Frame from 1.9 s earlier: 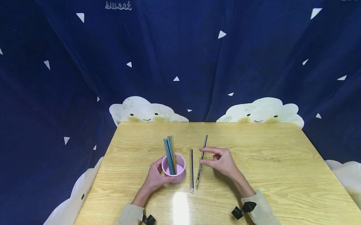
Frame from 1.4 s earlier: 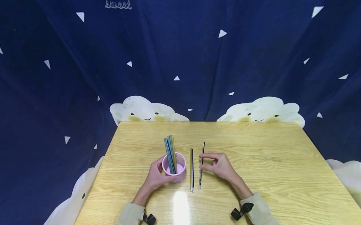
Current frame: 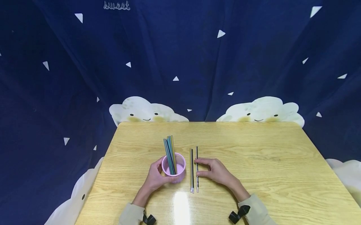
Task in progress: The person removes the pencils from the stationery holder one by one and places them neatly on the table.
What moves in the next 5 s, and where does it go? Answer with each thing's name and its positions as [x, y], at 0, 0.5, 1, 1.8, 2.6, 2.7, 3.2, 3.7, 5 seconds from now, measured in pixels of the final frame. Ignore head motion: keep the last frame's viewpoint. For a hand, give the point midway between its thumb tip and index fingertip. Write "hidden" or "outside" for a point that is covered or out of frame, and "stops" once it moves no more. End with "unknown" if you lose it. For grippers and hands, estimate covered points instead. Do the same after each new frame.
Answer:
right hand: [197, 167] [197, 165] [196, 160] [185, 157] [178, 155] [177, 156] [175, 157] [175, 157] [178, 154]

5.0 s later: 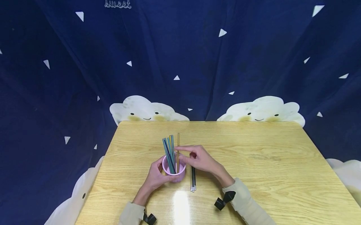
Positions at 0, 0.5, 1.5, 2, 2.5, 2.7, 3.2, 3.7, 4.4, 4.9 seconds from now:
yellow pencil: [178, 154] [179, 153] [186, 148] [192, 145] [199, 152] [201, 155] [200, 164] [198, 166] [198, 168] [196, 168]
right hand: [179, 153] [180, 153] [188, 146] [194, 142] [199, 148] [201, 151] [200, 159] [198, 160] stops

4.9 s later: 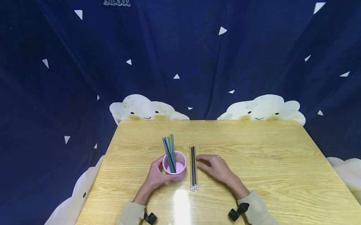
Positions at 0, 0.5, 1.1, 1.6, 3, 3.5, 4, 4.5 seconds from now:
right hand: [198, 161] [195, 158] [188, 159] [182, 158] [172, 158] [173, 155] [175, 154] [177, 152]

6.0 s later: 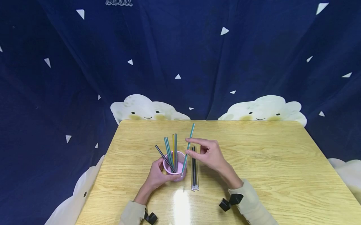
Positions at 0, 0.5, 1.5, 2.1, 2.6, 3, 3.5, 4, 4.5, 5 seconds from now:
teal pencil: [188, 151] [193, 150] [203, 162] [201, 165] [201, 166] [201, 166] [199, 168] [199, 172] stops
right hand: [188, 147] [193, 149] [203, 160] [201, 163] [200, 164] [201, 165] [200, 162] [193, 157] [183, 156] [179, 154]

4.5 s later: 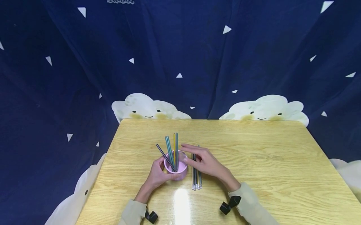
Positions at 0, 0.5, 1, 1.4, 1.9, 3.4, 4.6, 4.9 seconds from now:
teal pencil: [177, 152] [177, 152] [177, 152] [178, 152] [180, 150] [193, 146] [206, 156] [207, 160]
right hand: [184, 155] [180, 153] [177, 153] [178, 152] [181, 149] [194, 142] [205, 152] [206, 156]

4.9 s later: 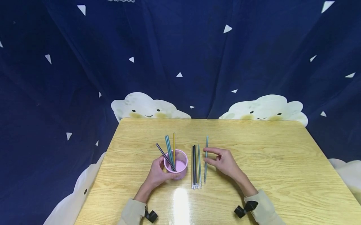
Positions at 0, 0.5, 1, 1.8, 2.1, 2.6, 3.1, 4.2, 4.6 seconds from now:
teal pencil: [206, 159] [204, 164] [203, 165] [201, 166] [201, 169] stops
right hand: [206, 155] [204, 158] [203, 158] [203, 157] [201, 157] [198, 155] [192, 154] [176, 151] [176, 152]

